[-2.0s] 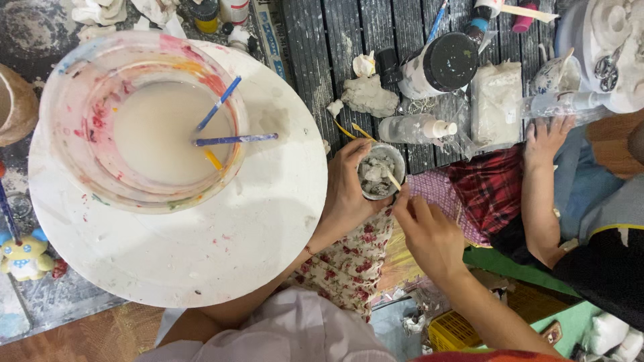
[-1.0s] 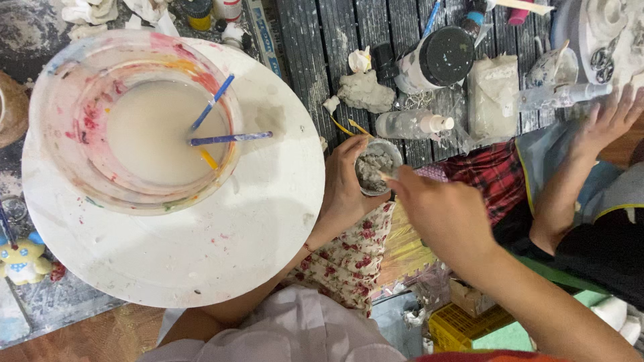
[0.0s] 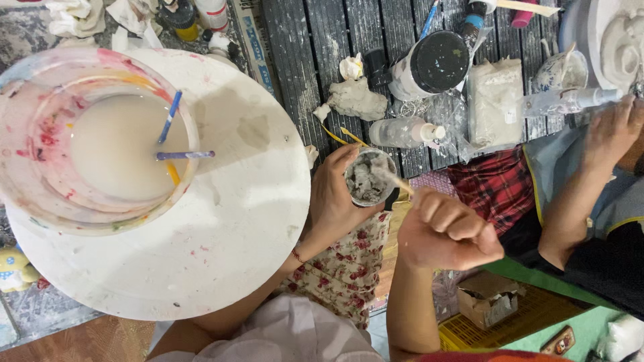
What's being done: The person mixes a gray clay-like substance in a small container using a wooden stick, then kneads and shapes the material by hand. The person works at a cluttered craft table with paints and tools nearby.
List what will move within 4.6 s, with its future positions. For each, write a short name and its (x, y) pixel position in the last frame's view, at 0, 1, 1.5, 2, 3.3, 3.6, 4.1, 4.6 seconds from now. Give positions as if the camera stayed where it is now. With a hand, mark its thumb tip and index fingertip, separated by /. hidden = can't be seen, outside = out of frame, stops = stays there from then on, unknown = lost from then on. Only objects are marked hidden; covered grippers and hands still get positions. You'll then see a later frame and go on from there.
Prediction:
small cup of gray clay: (369, 177) (370, 177) (371, 178) (372, 178) (369, 187) (386, 246) (377, 247) (376, 250)
wooden mixing stick: (399, 182) (396, 199) (384, 190) (391, 193) (388, 194) (410, 252) (383, 258) (385, 271)
left hand: (385, 201)/(353, 151) (385, 202)/(354, 153) (388, 200)/(353, 153) (386, 201)/(354, 152) (384, 211)/(358, 161) (384, 271)/(390, 220) (369, 273)/(389, 224) (370, 272)/(390, 225)
right hand: (495, 229)/(455, 241) (484, 205)/(456, 226) (443, 225)/(420, 232) (474, 220)/(443, 236) (482, 220)/(434, 228) (484, 318)/(457, 315) (429, 309)/(400, 302) (444, 320)/(429, 320)

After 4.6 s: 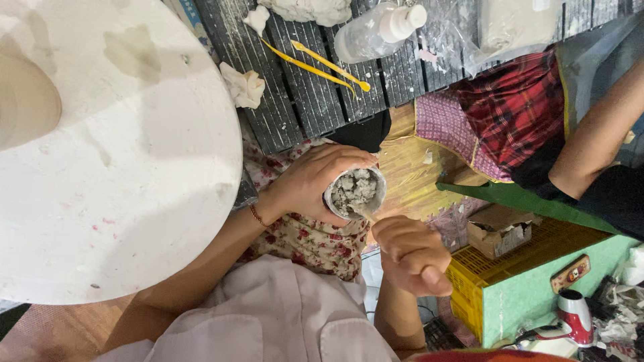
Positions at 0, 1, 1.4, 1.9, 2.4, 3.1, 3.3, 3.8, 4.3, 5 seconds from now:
small cup of gray clay: (356, 192) (358, 189) (355, 187) (358, 182) (360, 174) (357, 183) (358, 184) (356, 174) (344, 189) (343, 173)
wooden mixing stick: (366, 215) (369, 202) (358, 199) (370, 201) (356, 190) (360, 199) (358, 195) (364, 184) (352, 192) (345, 201)
left hand: (351, 219)/(370, 161) (356, 222)/(364, 160) (359, 211)/(361, 159) (359, 198)/(358, 159) (360, 196)/(358, 157) (360, 205)/(359, 157) (356, 209)/(360, 159) (355, 206)/(354, 151) (343, 218)/(348, 167) (352, 199)/(336, 156)
right hand: (432, 266)/(418, 268) (434, 253)/(410, 256) (402, 247)/(382, 248) (458, 265)/(413, 251) (369, 253)/(351, 238) (370, 203)/(383, 196) (377, 208)/(378, 196) (379, 203)/(374, 197) (363, 209)/(361, 198) (344, 192)/(356, 196)

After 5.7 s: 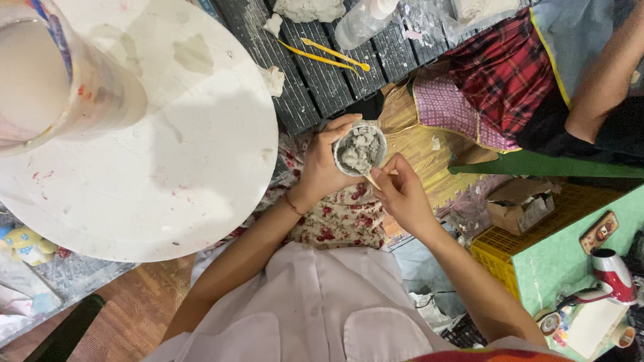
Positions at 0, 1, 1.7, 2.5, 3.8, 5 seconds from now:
wooden mixing stick: (372, 181) (382, 165) (398, 171) (382, 169) (369, 170) (368, 164)
left hand: (376, 173)/(345, 131) (368, 178)/(361, 130) (370, 176)/(362, 128) (373, 172)/(356, 122) (373, 177)/(362, 123) (379, 166)/(355, 123)
right hand: (373, 171)/(382, 178) (393, 170)/(398, 168) (409, 179)/(417, 171) (380, 177)/(384, 161) (385, 188)/(387, 178) (374, 173)/(385, 172)

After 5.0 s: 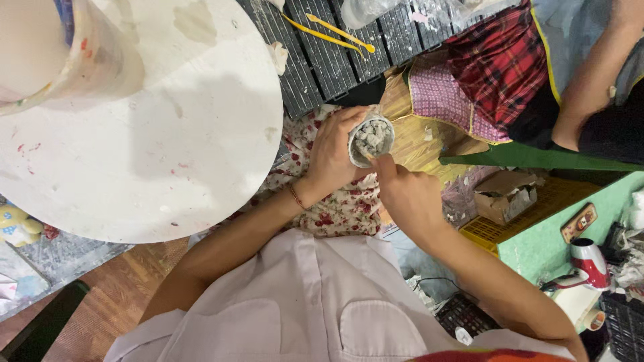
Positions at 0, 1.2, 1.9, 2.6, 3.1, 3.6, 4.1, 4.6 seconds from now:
small cup of gray clay: (371, 140) (369, 141) (368, 146) (367, 140) (362, 137) (357, 143) stops
wooden mixing stick: (370, 159) (365, 167) (373, 171) (362, 146) (360, 130) (359, 133) (361, 130) (364, 125)
left hand: (381, 161)/(362, 116) (371, 160)/(359, 123) (378, 168)/(359, 124) (376, 160)/(356, 114) (370, 165)/(361, 106) (360, 170)/(367, 114) stops
right hand: (377, 167)/(387, 168) (373, 162)/(367, 177) (380, 177)/(381, 178) (377, 165)/(375, 147) (381, 139)/(380, 134) (385, 142)/(377, 130) (388, 120)/(379, 114) (392, 123)/(365, 110)

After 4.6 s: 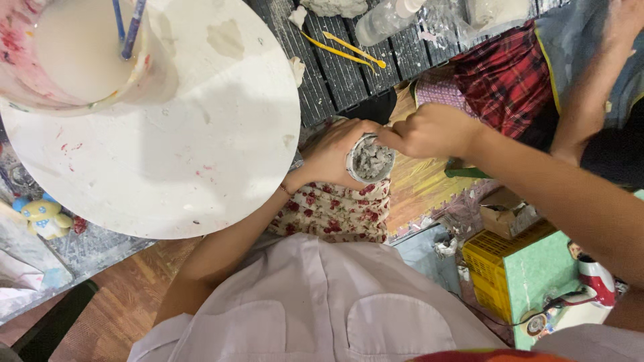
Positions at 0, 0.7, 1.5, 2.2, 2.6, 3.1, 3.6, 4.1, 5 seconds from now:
wooden mixing stick: (376, 139) (377, 143) (388, 158) (399, 167) (378, 163) (399, 158) (397, 167) (404, 165) (390, 138)
left hand: (367, 184)/(379, 133) (373, 189)/(372, 133) (389, 179)/(369, 132) (386, 182)/(365, 134) (386, 181)/(365, 137) (385, 185)/(366, 132) (385, 183)/(365, 130) stops
right hand: (403, 138)/(378, 124) (403, 151)/(397, 144) (410, 181)/(409, 168) (474, 170)/(442, 200) (449, 151)/(418, 182) (479, 120)/(456, 152) (415, 223)/(400, 226) (464, 197)/(438, 215) (462, 113)/(442, 145)

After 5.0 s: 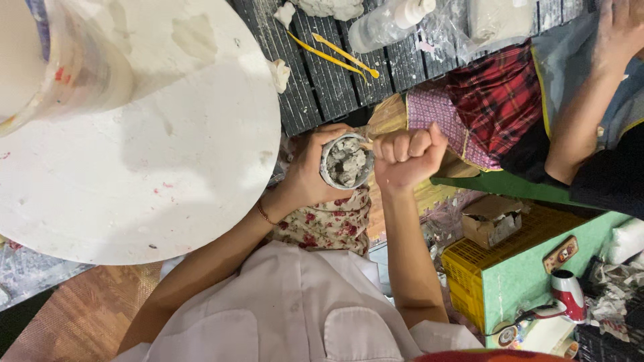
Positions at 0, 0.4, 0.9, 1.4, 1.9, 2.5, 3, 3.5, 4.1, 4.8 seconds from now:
small cup of gray clay: (347, 161) (350, 160) (349, 167) (351, 165) (370, 178) (96, 237) (37, 214) (78, 188) (74, 183) (88, 178)
wooden mixing stick: (366, 146) (362, 138) (373, 151) (362, 173) (407, 217) (176, 245) (135, 207) (177, 194) (172, 186) (246, 204)
left hand: (359, 189)/(340, 133) (358, 189)/(343, 130) (356, 195)/(346, 137) (362, 191)/(345, 135) (387, 208)/(352, 138) (171, 272)/outside (124, 235)/outside (156, 222)/outside (150, 227)/outside (162, 221)/outside
right hand: (440, 127)/(418, 158) (423, 89)/(414, 127) (450, 135)/(430, 170) (374, 219)/(359, 202) (415, 230)/(421, 219) (217, 264)/(195, 243) (204, 229)/(154, 218) (243, 220)/(195, 208) (230, 215)/(182, 199) (278, 221)/(268, 197)

